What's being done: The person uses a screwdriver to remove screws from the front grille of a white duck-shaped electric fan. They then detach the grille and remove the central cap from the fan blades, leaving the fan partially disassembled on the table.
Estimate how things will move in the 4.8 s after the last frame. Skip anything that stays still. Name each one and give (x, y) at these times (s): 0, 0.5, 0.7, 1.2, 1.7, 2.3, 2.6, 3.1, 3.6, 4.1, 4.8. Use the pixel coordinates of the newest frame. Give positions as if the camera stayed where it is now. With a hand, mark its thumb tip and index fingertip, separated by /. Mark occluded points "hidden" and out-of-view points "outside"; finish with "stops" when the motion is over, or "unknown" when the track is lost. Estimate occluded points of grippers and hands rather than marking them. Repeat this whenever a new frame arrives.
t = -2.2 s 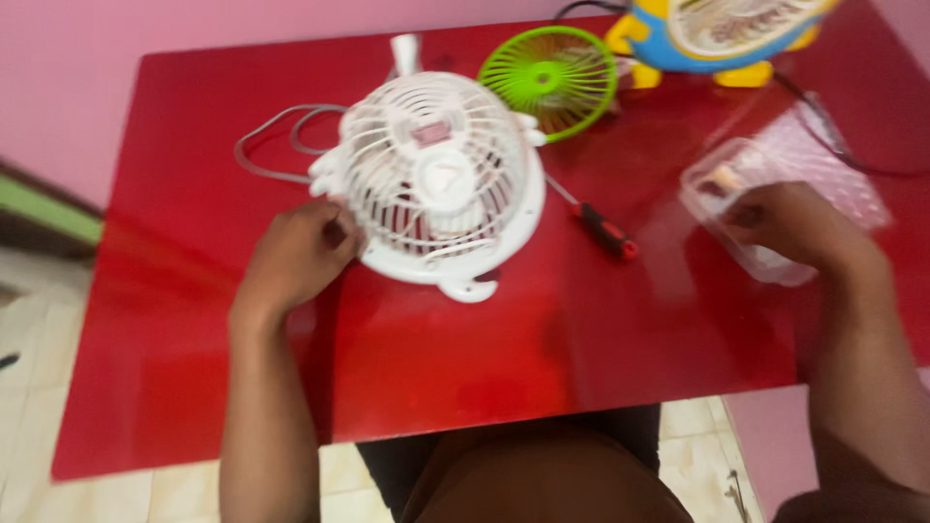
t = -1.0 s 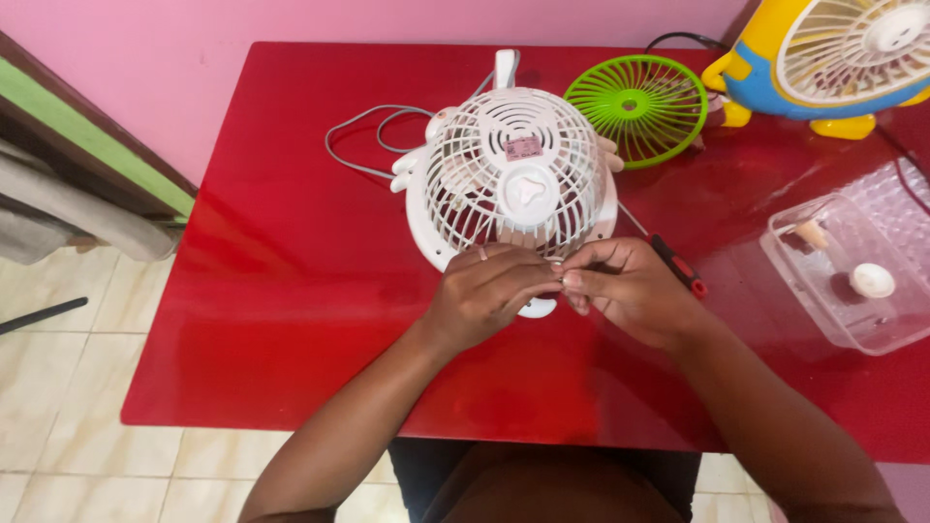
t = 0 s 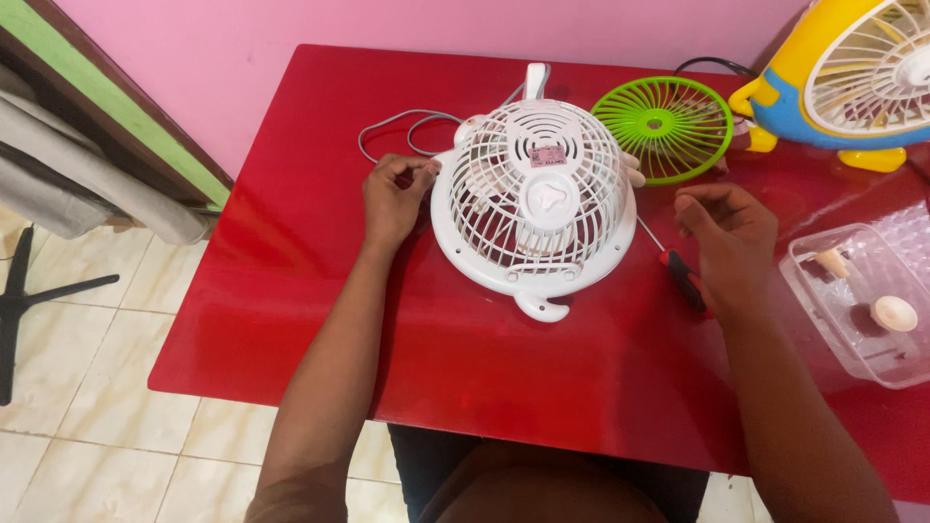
white electric fan: (533, 196) (533, 196) (533, 196) (532, 204) (487, 218) (448, 219) (449, 219) (453, 231) (461, 231) (473, 220) (498, 204)
left hand: (431, 170)/(431, 163) (434, 173)/(433, 168) (432, 174)/(425, 163) (425, 172)/(418, 160) (386, 177)/(398, 164) (422, 174)/(433, 164) (417, 175)/(425, 165) (416, 188)/(433, 172) (424, 183)/(439, 169) (427, 167)/(440, 146) (439, 257)/(474, 192)
right hand: (680, 201)/(684, 195) (671, 208)/(675, 201) (657, 211)/(658, 203) (648, 220)/(644, 220) (631, 208)/(627, 211) (564, 248)/(561, 238) (576, 273)/(576, 258) (559, 297)/(561, 281) (561, 292)/(563, 282) (562, 302)/(564, 293) (569, 297)/(570, 283)

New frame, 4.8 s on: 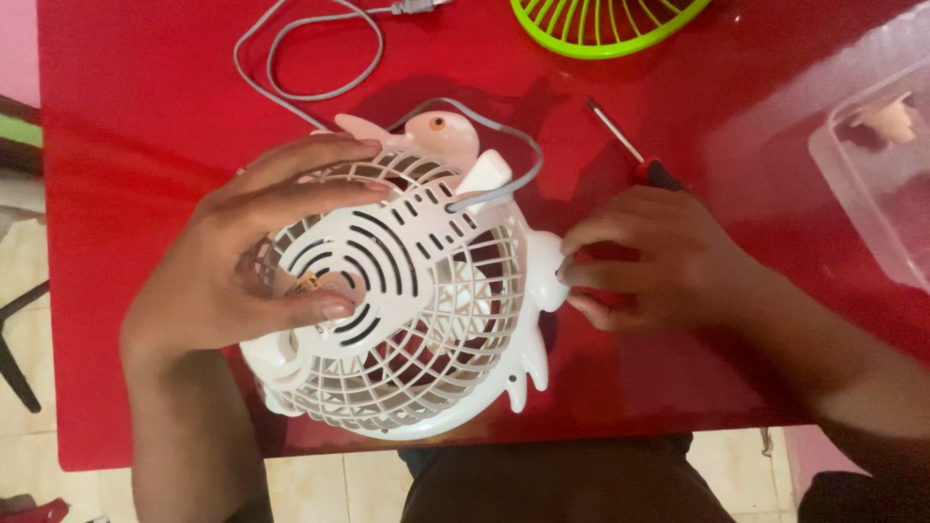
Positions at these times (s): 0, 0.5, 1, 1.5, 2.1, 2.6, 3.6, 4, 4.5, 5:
white electric fan: (400, 288) (383, 268) (393, 277) (400, 274) (403, 331) (400, 330) (405, 322) (393, 252) (348, 214) (366, 206)
red and black screwdriver: (652, 171) (652, 171) (652, 171) (652, 171) (652, 171) (652, 171) (652, 171) (641, 168) (671, 144) (578, 153)
left hand: (358, 320)/(379, 198) (336, 285)/(372, 177) (353, 277)/(379, 174) (365, 273)/(389, 170) (354, 374)/(431, 281) (352, 372)/(428, 280) (406, 471)/(506, 341) (429, 352)/(476, 217) (532, 235)/(532, 149) (573, 211)/(546, 164)
right hand: (575, 294)/(573, 282) outside (905, 76)/(917, 56) (917, 76)/outside (544, 218)/(538, 203) (542, 221)/(535, 212) (590, 224)/(615, 211) (658, 197)/(668, 155) (667, 167)/(698, 107) (561, 196)/(579, 134)

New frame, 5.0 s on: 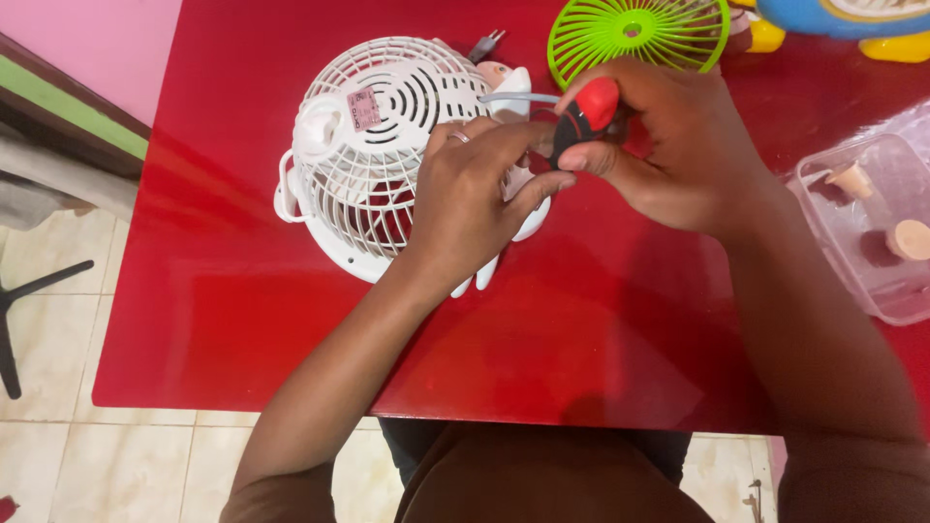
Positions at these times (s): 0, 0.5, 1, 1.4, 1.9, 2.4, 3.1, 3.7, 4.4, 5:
red and black screwdriver: (577, 131) (568, 139) (551, 142) (562, 135) (546, 129) (544, 141) (538, 137) (540, 144) (544, 142) (534, 145)
left hand: (570, 185)/(552, 142) (556, 183)/(549, 126) (563, 182)/(564, 126) (567, 191)/(564, 110) (566, 193)/(554, 121) (555, 173)/(556, 116) (552, 172)/(546, 111) (557, 157)/(542, 123) (537, 166)/(541, 111) (548, 179)/(527, 130)
right hand: (560, 161)/(579, 118) (575, 164)/(561, 99) (571, 127)/(566, 95) (549, 158)/(565, 110) (531, 157)/(562, 112) (554, 143)/(563, 107) (548, 137)/(570, 108) (543, 132)/(556, 97) (542, 139)/(564, 107) (544, 137)/(529, 104)

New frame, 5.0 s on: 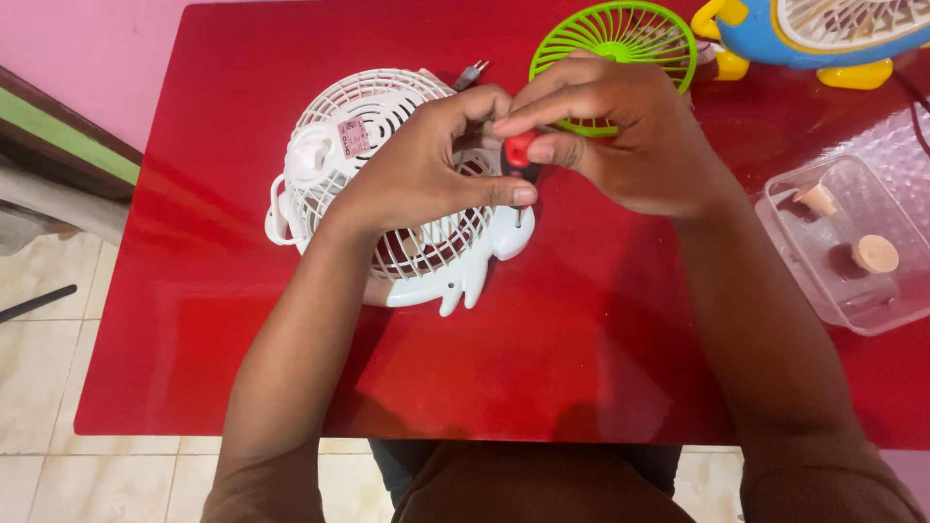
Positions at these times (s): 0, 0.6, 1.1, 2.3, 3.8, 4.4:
red and black screwdriver: (520, 166) (524, 160) (522, 166) (527, 168) (531, 176) (483, 229)
left hand: (535, 198)/(515, 153) (535, 202)/(529, 148) (536, 211)/(534, 147) (540, 212)/(522, 171) (539, 220)/(527, 172) (488, 272)/(490, 216)
right hand: (530, 159)/(515, 129) (496, 175)/(543, 129) (519, 175)/(533, 139) (533, 179)/(543, 145) (529, 194)/(549, 149) (489, 256)/(479, 200)

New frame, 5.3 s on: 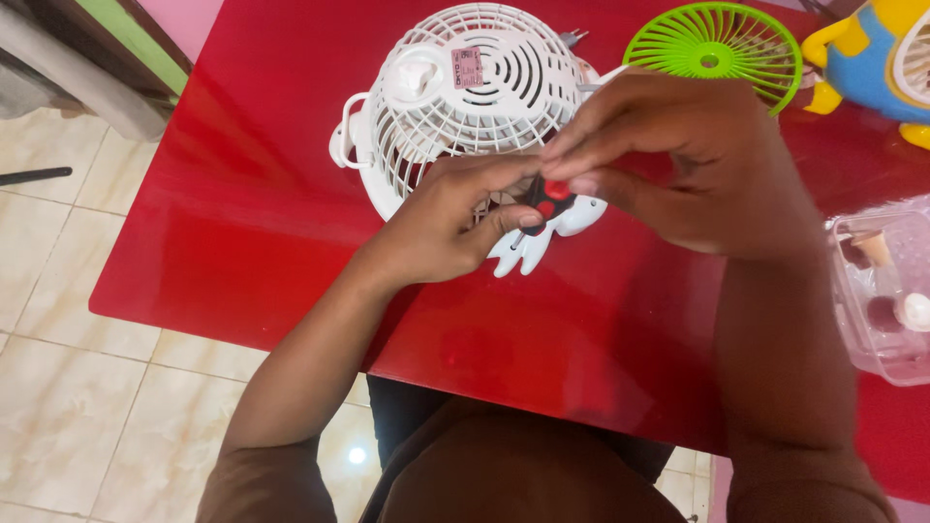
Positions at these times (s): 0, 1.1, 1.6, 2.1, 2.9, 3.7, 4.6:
red and black screwdriver: (546, 200) (542, 178) (542, 173) (539, 186) (538, 183) (541, 181) (548, 180)
left hand: (544, 223)/(553, 161) (563, 222)/(532, 168) (552, 216)/(538, 168) (556, 220)/(531, 175) (550, 226)/(531, 183) (545, 217)/(541, 174) (456, 178)/(447, 48)
right hand: (564, 194)/(570, 161) (524, 198)/(552, 150) (536, 188)/(568, 150) (549, 182)/(558, 163) (549, 197)/(530, 149) (554, 217)/(577, 143) (538, 198)/(531, 142)

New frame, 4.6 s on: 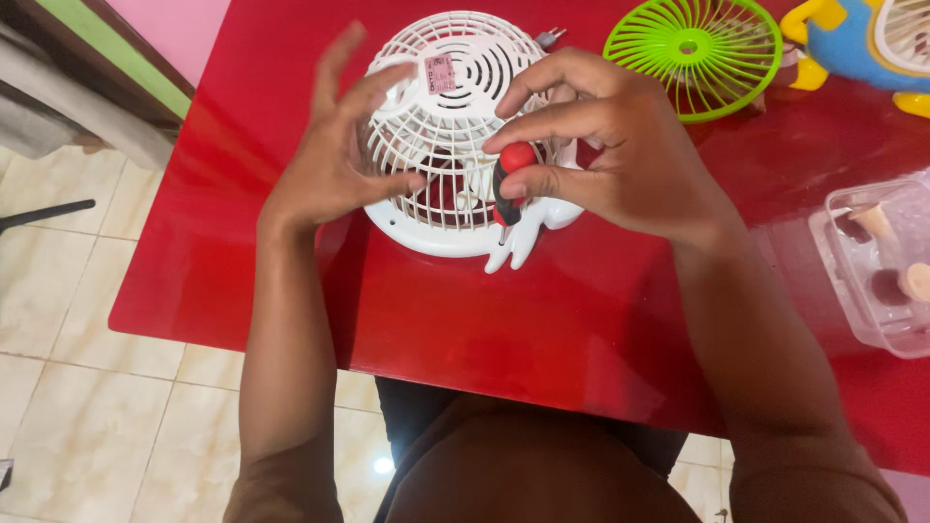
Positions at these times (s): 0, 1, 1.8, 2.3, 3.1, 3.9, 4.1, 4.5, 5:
white electric fan: (458, 128) (479, 126) (476, 127) (480, 126) (476, 126) (483, 130) (484, 130) (491, 121) (491, 121)
red and black screwdriver: (510, 183) (602, 143) (611, 144) (614, 143) (557, 185) (531, 183) (534, 186) (527, 172) (480, 159)
left hand: (431, 189)/(410, 68) (505, 196)/(434, 86) (502, 197)/(433, 86) (504, 199)/(434, 88) (514, 186)/(439, 94) (497, 158)/(461, 101) (493, 162)/(466, 107) (539, 225)/(510, 186) (518, 211)/(496, 174)
right hand: (503, 201)/(490, 149) (601, 143)/(620, 106) (631, 141)/(613, 97) (634, 133)/(637, 94) (573, 195)/(576, 129) (543, 204)/(538, 147) (543, 206)/(539, 150) (514, 186)/(522, 125) (546, 213)/(566, 137)

